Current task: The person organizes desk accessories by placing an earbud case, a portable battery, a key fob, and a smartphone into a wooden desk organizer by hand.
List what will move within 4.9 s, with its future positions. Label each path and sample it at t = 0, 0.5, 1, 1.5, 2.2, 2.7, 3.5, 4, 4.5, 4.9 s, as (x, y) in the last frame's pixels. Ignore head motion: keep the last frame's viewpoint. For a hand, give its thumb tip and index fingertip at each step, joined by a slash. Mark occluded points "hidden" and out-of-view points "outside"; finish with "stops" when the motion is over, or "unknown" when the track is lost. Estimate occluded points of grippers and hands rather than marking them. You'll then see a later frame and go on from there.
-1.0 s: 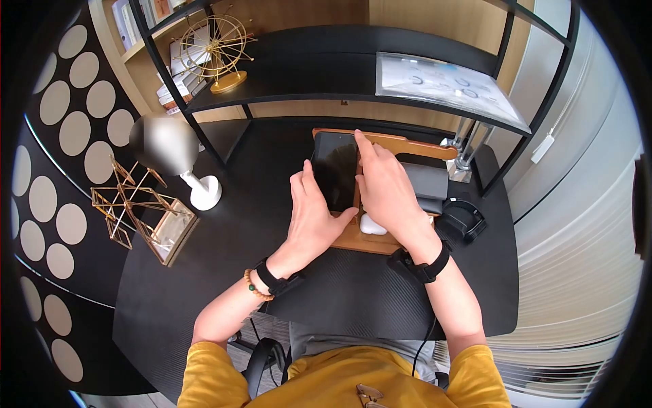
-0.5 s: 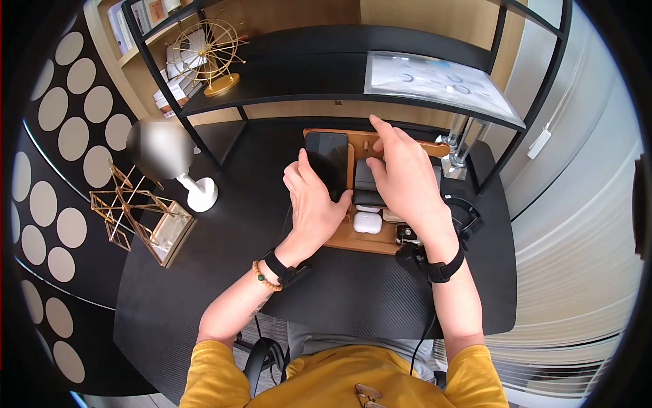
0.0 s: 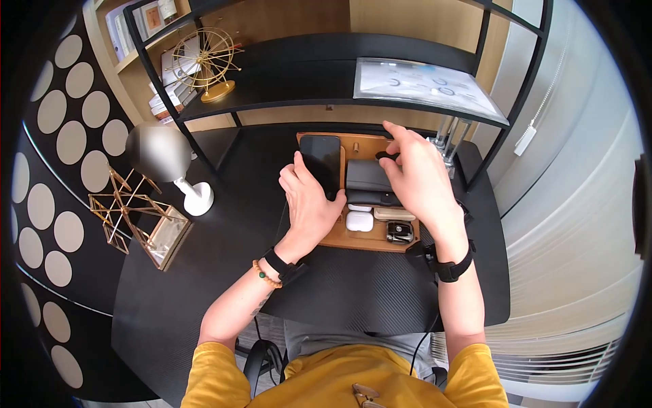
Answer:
left hand: (340, 193)/(296, 154) (338, 192)/(295, 153) (303, 155)/(305, 159) (293, 155)/(301, 170) (271, 156)/(281, 174) (278, 158)/(288, 177) (287, 173)/(295, 177) stops
right hand: (389, 160)/(389, 122) (452, 180)/(452, 167) (465, 201)/(467, 199) (451, 215)/(456, 207) stops

